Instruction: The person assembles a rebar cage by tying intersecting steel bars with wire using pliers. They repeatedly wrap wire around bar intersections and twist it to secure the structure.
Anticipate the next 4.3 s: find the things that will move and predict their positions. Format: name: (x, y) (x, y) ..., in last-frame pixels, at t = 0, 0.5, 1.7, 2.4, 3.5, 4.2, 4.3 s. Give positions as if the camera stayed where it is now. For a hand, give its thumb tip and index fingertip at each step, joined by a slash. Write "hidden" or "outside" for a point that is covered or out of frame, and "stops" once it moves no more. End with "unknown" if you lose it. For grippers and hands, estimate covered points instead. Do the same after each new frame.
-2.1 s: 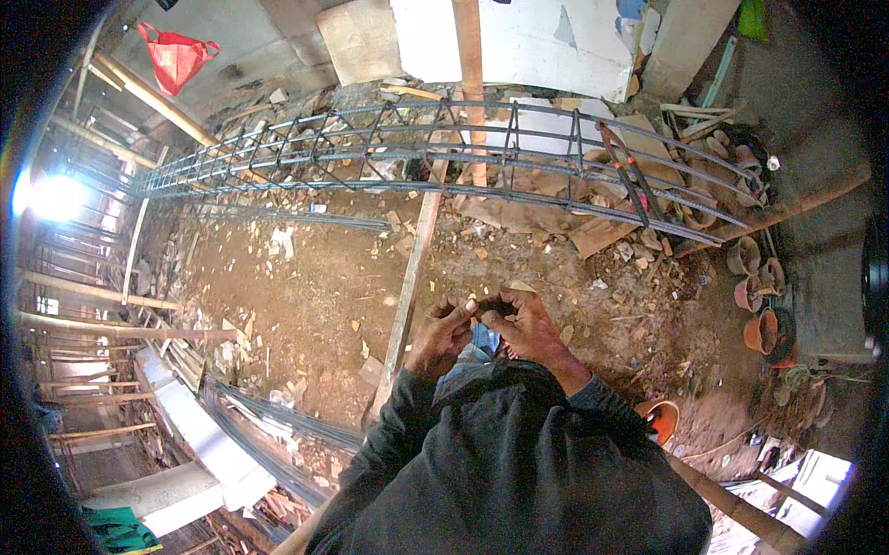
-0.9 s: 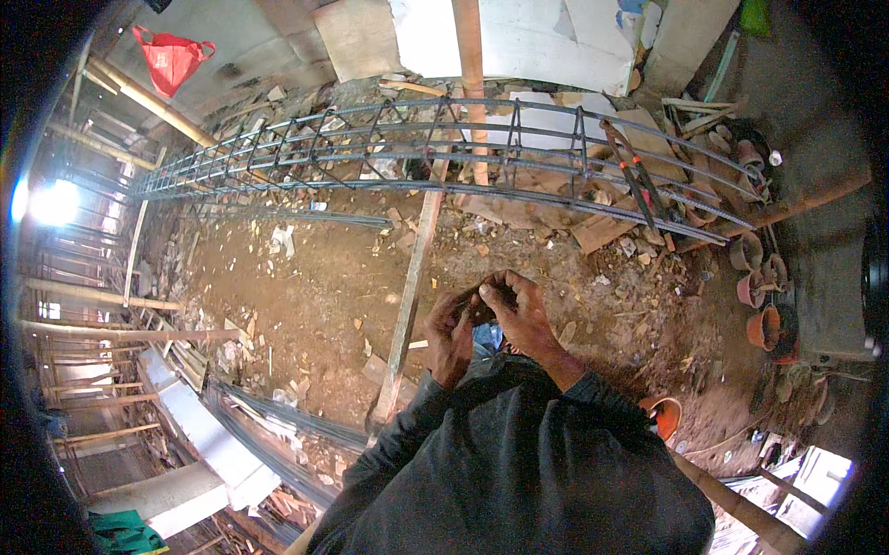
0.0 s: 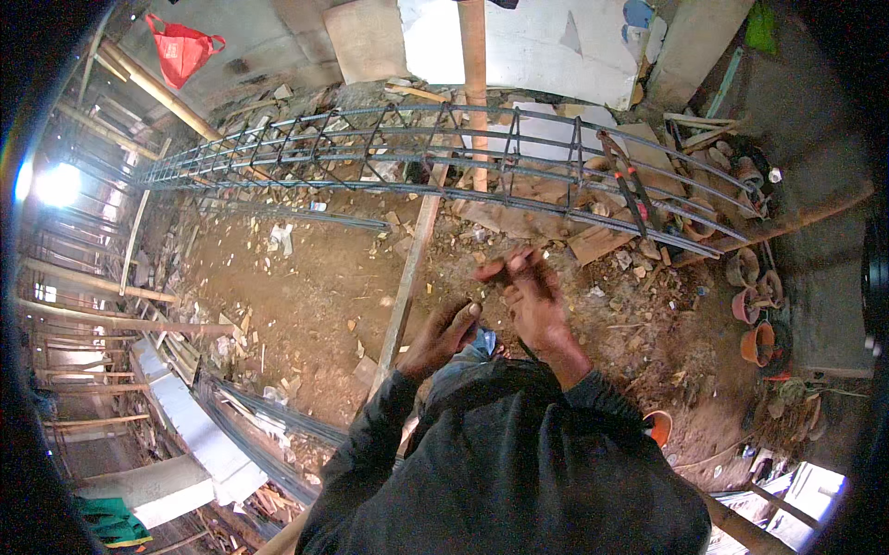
thin piece of tie wire: (489, 283) (616, 231) (509, 130) (515, 142) (520, 159) (521, 153) (522, 152)
left hand: (474, 305)/(477, 324) (498, 335)/(501, 348) (401, 257)/(415, 250) (453, 185)/(455, 179) (506, 172)/(500, 174) (508, 171)/(502, 179) (511, 167)/(503, 177)
right hand: (515, 262)/(509, 262) (656, 183)/(652, 181) (540, 113)/(539, 113) (519, 138)/(522, 140) (538, 158)/(532, 158) (539, 139)/(539, 135) (539, 138)/(540, 135)

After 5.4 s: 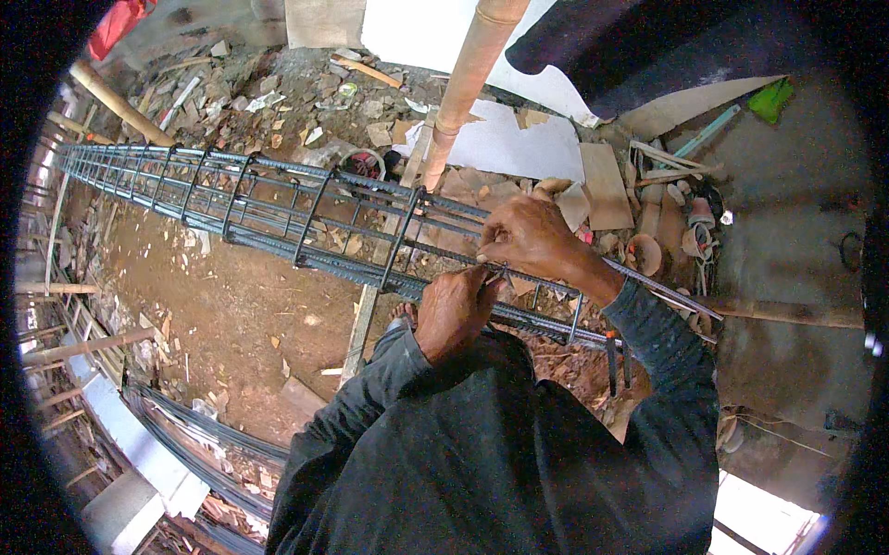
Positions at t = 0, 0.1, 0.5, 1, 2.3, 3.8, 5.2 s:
left hand: (501, 284)/(487, 278) (499, 283)/(485, 279) (496, 286)/(473, 254) (496, 285)/(456, 237) (474, 277)/(474, 256) (610, 287)/(650, 286) (489, 263)/(495, 242)
right hand: (488, 257)/(493, 245) (488, 254)/(493, 240) (495, 248)/(487, 237) (491, 270)/(487, 245) (517, 299)/(517, 295) (517, 284)/(510, 269) (566, 254)/(579, 192)

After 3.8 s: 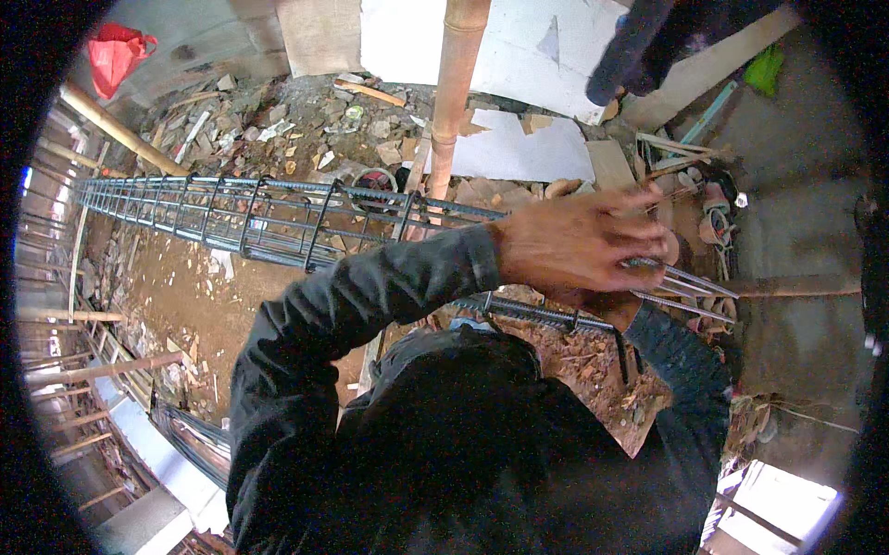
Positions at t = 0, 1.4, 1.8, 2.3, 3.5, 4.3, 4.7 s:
pliers with black and orange handles: (624, 347) hidden hidden hidden hidden (628, 318) (672, 292)
left hand: (603, 267)/(642, 262) (495, 263)/(499, 242) (492, 260)/(495, 236) (486, 241)/(488, 217) (479, 269)/(482, 243) (491, 282)/(492, 258) (498, 278)/(499, 260)
right hand: (517, 277)/(510, 264) (553, 238)/(551, 174) outside unknown

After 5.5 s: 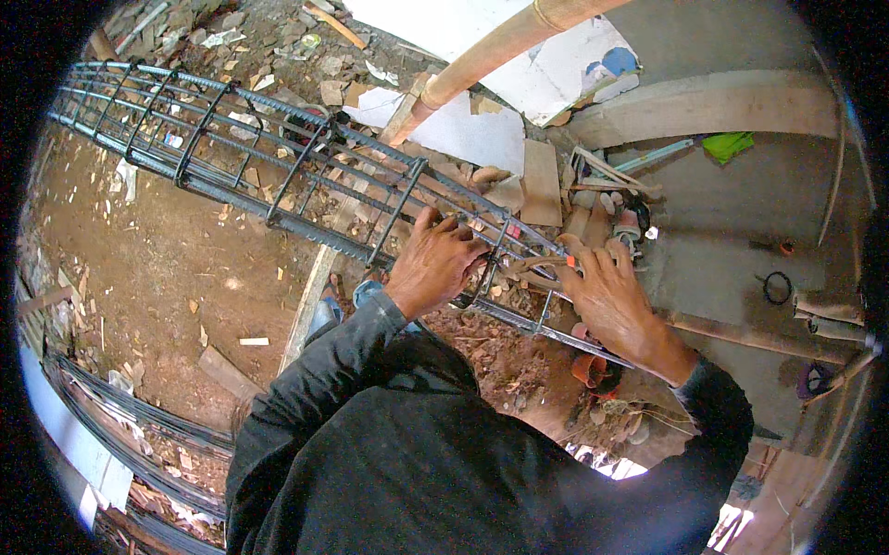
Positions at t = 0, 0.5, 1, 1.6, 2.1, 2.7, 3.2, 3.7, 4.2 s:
pliers with black and orange handles: (564, 271) (550, 273) (555, 276) (564, 260) (562, 274) (564, 285) (562, 282) (590, 288) (593, 291)
left hand: (481, 264)/(479, 252) (486, 266)/(481, 252) (486, 264)/(481, 250) (479, 265)/(493, 247) (476, 266)/(487, 249) (481, 265)/(486, 248) (509, 299)/(539, 240) (576, 287)/(624, 283) (573, 269)/(609, 225)
right hand: (578, 290)/(568, 269) (567, 291)/(560, 268) (557, 291)/(562, 275) (590, 272)/(581, 230) (576, 297)/(572, 271) (565, 308)/(571, 302) (568, 295)/(569, 278) (587, 292)/(583, 271) (598, 289)/(608, 252)

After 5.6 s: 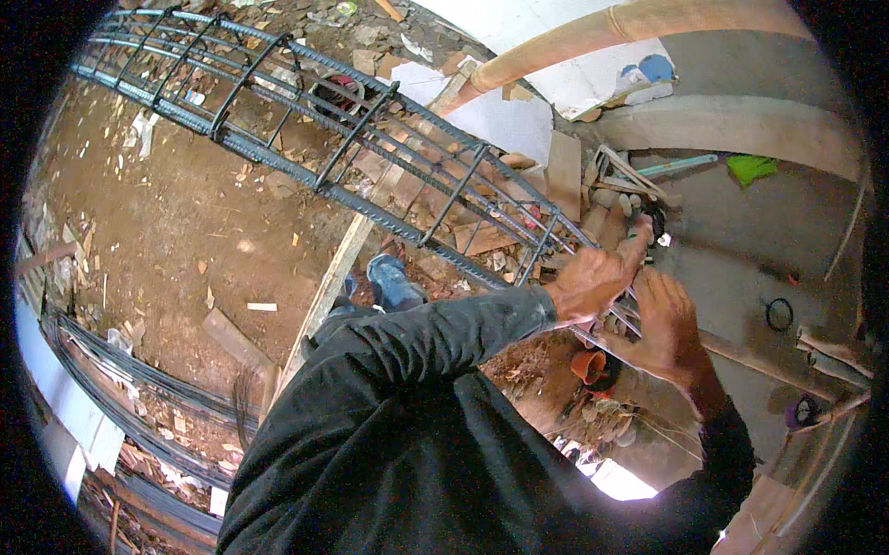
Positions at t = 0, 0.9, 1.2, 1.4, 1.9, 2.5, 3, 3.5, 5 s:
pliers with black and orange handles: (621, 308) (629, 296) (625, 295) (629, 309) (623, 304) (583, 300) (592, 292) (593, 290) (459, 303)
left hand: (609, 284)/(638, 219) (613, 275)/(642, 228) (605, 288)/(625, 233) (611, 303)/(642, 257) (606, 297)/(639, 235) (496, 303)/(520, 225) (501, 253)/(519, 225) (488, 258)/(521, 240) (471, 314)/(472, 297)
right hand: (617, 328)/(634, 279) (621, 310)/(634, 280) (630, 297)/(639, 272) (624, 325)/(618, 313) (617, 314)/(634, 283) (589, 357)/(596, 308) (599, 316)/(608, 302) (593, 311)/(590, 301) (443, 349)/(477, 308)

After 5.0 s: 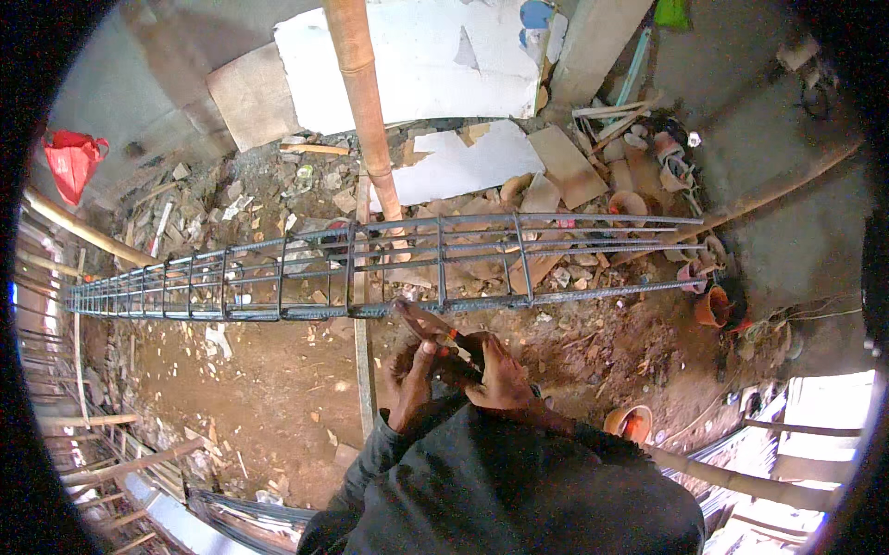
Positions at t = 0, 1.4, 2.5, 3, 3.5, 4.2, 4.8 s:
pliers with black and orange handles: (449, 340) (586, 330) (524, 324) (530, 322) (528, 329) (554, 336) (479, 298)
left hand: (427, 342)/(434, 329) (394, 305)/(384, 296) (404, 309)/(396, 296) (414, 310)/(403, 297) (414, 312)/(403, 299) (402, 311)/(394, 299) (395, 305)/(390, 298)
right hand: (458, 384)/(470, 335) (563, 332)/(577, 326) (506, 335)/(515, 332) (509, 332)/(518, 331) (509, 340)/(518, 333) (556, 338)/(556, 328) (466, 293)/(461, 298)

